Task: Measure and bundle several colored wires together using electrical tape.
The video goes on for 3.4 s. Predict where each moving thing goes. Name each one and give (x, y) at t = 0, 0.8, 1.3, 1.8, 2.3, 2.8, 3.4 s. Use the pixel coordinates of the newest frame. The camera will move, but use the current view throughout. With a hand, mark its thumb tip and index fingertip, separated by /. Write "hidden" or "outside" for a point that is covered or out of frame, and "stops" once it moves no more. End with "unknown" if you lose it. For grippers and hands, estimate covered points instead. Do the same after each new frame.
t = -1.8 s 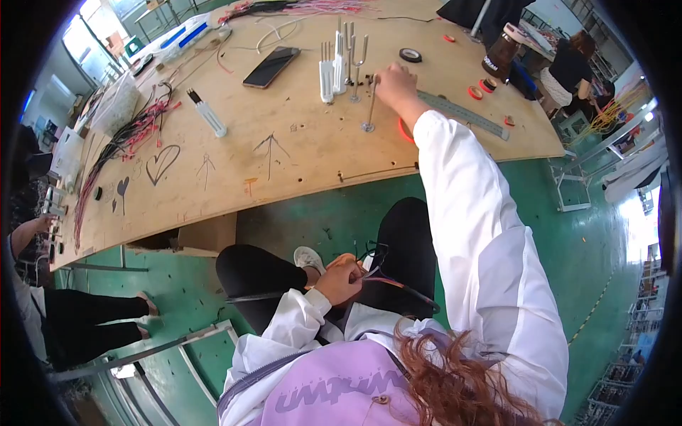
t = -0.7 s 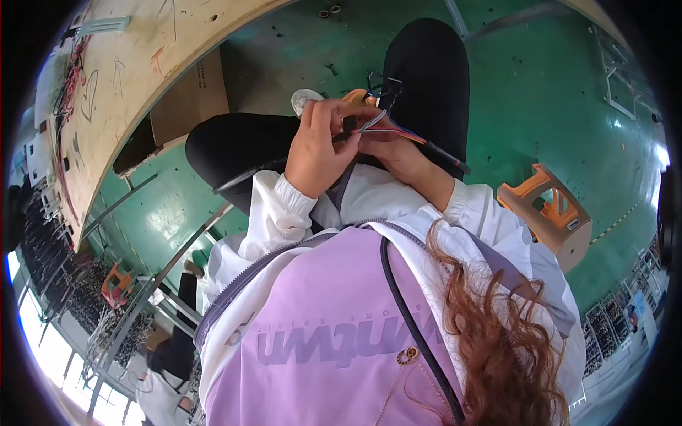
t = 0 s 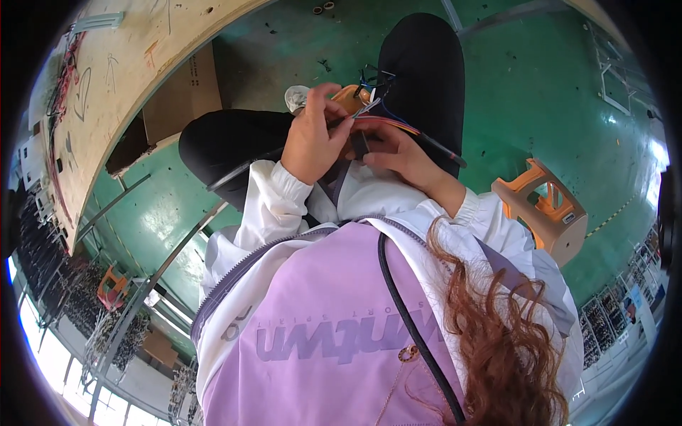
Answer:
colored wire harness: (355, 118) (359, 127) (352, 145) (346, 137) (353, 119) (356, 123) (353, 115)
black electrical tape roll: (359, 144) (358, 149) (355, 151) (351, 153) (358, 141) (361, 138) (358, 127)
left hand: (346, 122)/(338, 93) (348, 136)/(361, 112) (332, 145)/(325, 136) (334, 146)/(332, 137) (342, 128)/(347, 115) (350, 108)/(336, 139) (338, 131)/(341, 124)
right hand: (366, 163)/(354, 128) (367, 156)/(353, 138) (363, 156)/(350, 139) (361, 166)/(345, 137) (360, 141)/(348, 139) (368, 145)/(363, 113) (364, 138)/(349, 128)

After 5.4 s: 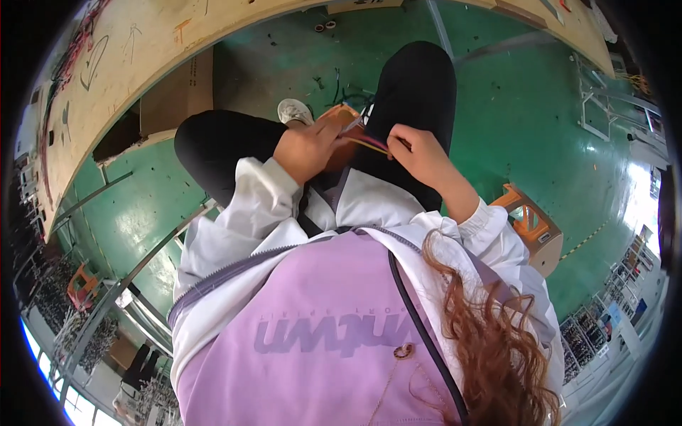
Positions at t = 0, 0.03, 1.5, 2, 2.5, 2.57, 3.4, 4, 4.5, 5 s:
colored wire harness: (343, 136) (343, 141) (357, 145) (355, 138) (358, 143) (359, 143) (368, 126) (363, 134) (358, 135) (366, 118)
black electrical tape roll: hidden hidden hidden hidden hidden hidden hidden hidden (359, 144) (375, 140)
left hand: (340, 141)/(333, 129) (339, 147)/(335, 133) (353, 142)/(365, 140) (357, 140)/(354, 147) (365, 151)/(353, 144) (364, 150)/(349, 145) (368, 134)/(359, 131) (357, 145)/(352, 135) (343, 138)/(344, 119) (354, 129)/(362, 117)
right hand: (390, 140)/(390, 144) (390, 138)/(388, 144) (371, 157)/(371, 152) (374, 152)/(375, 146) (367, 104)/(361, 115) (371, 104)/(367, 115) (366, 150)/(365, 120) (358, 167)/(351, 128) (358, 154)/(347, 134) (382, 134)/(368, 129)

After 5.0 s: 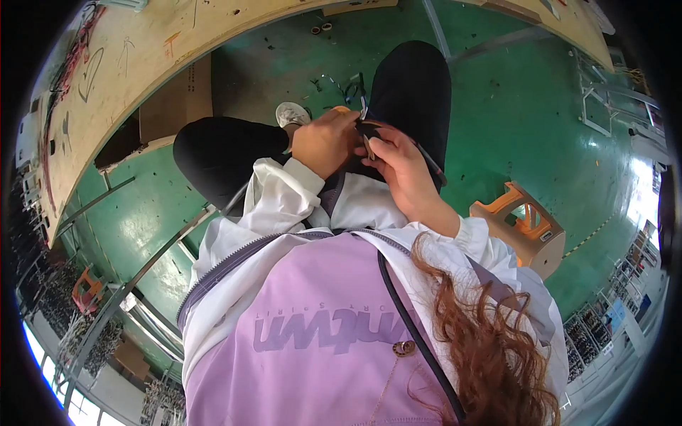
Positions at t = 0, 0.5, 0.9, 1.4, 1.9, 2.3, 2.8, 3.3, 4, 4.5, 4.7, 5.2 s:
colored wire harness: (361, 120) (360, 132) (372, 163) (370, 164) (346, 157) (343, 155) (344, 163) stops
black electrical tape roll: (370, 143) (362, 116) (367, 133) (364, 140) (360, 146) (360, 146) (359, 161) (361, 178) (332, 149) (356, 169) (329, 141) (355, 161)
left hand: (349, 131)/(356, 119) (362, 135)/(363, 146) (362, 150)/(361, 159) (360, 153)/(349, 177) (325, 155)/(356, 156) (319, 150)/(356, 144) (343, 166)/(354, 174) (341, 178)/(339, 173) (345, 179)/(343, 178) (339, 171)/(344, 179) (341, 173)/(343, 168) (336, 171)/(340, 175)
right hand: (377, 136)/(363, 131) (373, 129)/(362, 126) (370, 177)/(339, 138) (379, 174)/(370, 167) (356, 180)/(353, 161) (357, 120)/(346, 119) (355, 157)/(350, 150) (359, 193)/(351, 168) (339, 156)/(343, 143) (363, 175)/(358, 171) (357, 158)/(346, 159) (359, 162)/(353, 168)

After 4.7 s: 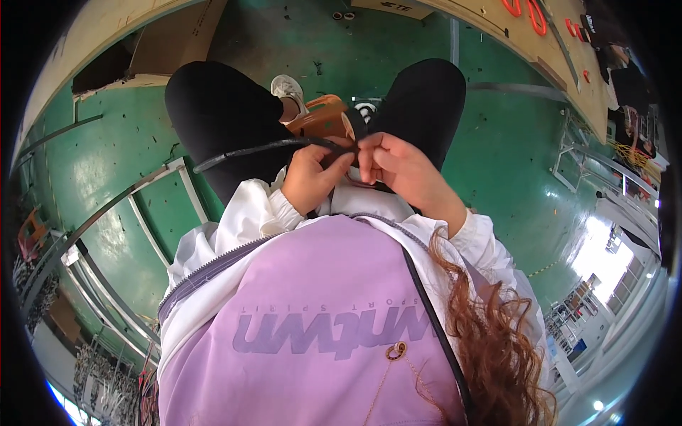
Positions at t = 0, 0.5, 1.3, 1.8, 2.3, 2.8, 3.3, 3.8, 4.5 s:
colored wire harness: (353, 150) (355, 154) (347, 151) (331, 145) (331, 157) (336, 164) (335, 152) (357, 129) (334, 127)
black electrical tape roll: (354, 125) (369, 151) (362, 134) (340, 130) (349, 145) (337, 136) hidden hidden hidden
left hand: (349, 159)/(350, 155) (346, 156)/(346, 161) (355, 151)/(360, 168) (328, 135)/(332, 156) (330, 137)/(335, 153) (352, 169)/(357, 160) (335, 160)/(338, 160) (367, 129)/(359, 126) (340, 74)/(337, 95)
right hand: (379, 150)/(362, 148) (375, 154)/(361, 158) (367, 148)/(349, 125) (368, 149)/(342, 122) (360, 156)/(346, 142) (349, 122)/(332, 113) (354, 140)/(353, 108) (350, 153)/(356, 115) (381, 129)/(376, 138)

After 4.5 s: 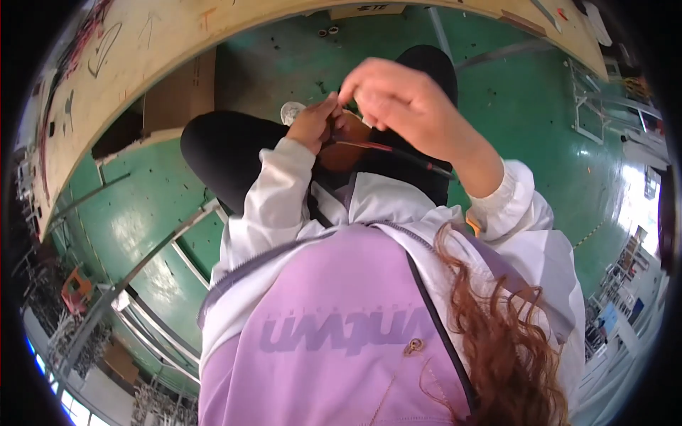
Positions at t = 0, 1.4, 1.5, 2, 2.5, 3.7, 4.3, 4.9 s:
colored wire harness: (337, 140) (369, 125) (371, 126) (368, 115) (370, 142) (380, 140) (379, 141) (389, 137)
black electrical tape roll: hidden (379, 115) (383, 119) (379, 111) hidden (389, 126) (386, 131) (395, 158)
left hand: (333, 88)/(337, 108) (359, 121)/(350, 129) (362, 121)/(354, 131) (355, 107)/(354, 114) (358, 133)/(361, 123) (381, 159)/(370, 152) (377, 140)/(378, 141) (387, 123)/(378, 124)
right hand: (368, 131)/(369, 141) (366, 138)/(379, 109) (371, 136)/(381, 113) (368, 126)/(384, 97) (369, 149)/(363, 111) (390, 131)/(375, 152) (394, 140)/(393, 131) (404, 158)/(397, 164)

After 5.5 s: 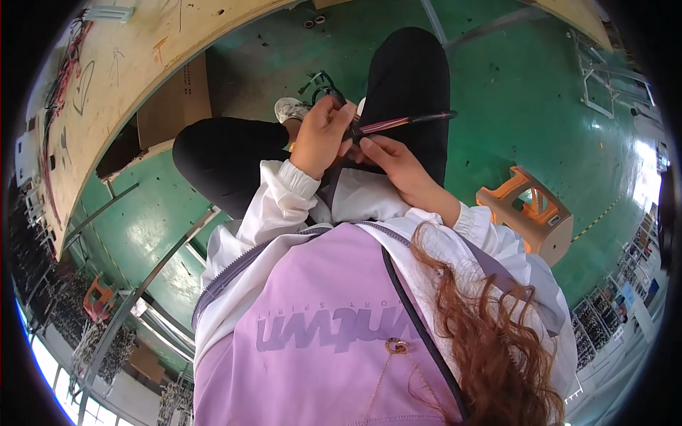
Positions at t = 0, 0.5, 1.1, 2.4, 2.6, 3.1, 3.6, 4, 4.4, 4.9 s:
colored wire harness: (355, 131) (342, 124) (337, 126) (325, 172) (306, 196) (323, 212) (345, 185) (342, 202) (334, 177) (321, 190)
black electrical tape roll: (357, 149) (344, 132) (326, 110) (332, 157) (345, 165) (330, 151) (314, 165) (309, 157) (355, 167) hidden
left hand: (351, 106)/(350, 119) (334, 118)/(327, 123) (326, 120)/(324, 123) (338, 186)/(319, 172) (330, 192)/(317, 186) (331, 205)/(344, 202) (340, 206)/(361, 194) (327, 179)/(340, 175) (330, 171)/(324, 155) (314, 161)/(329, 144)
right hand: (364, 142)/(359, 159) (358, 125)/(368, 113) (321, 110)/(323, 120) (338, 163)/(340, 166) (361, 163)/(359, 175) (337, 137)/(341, 154) (297, 162)/(309, 163) (320, 159)/(316, 160) (345, 182)/(341, 168) (338, 184)/(332, 167)

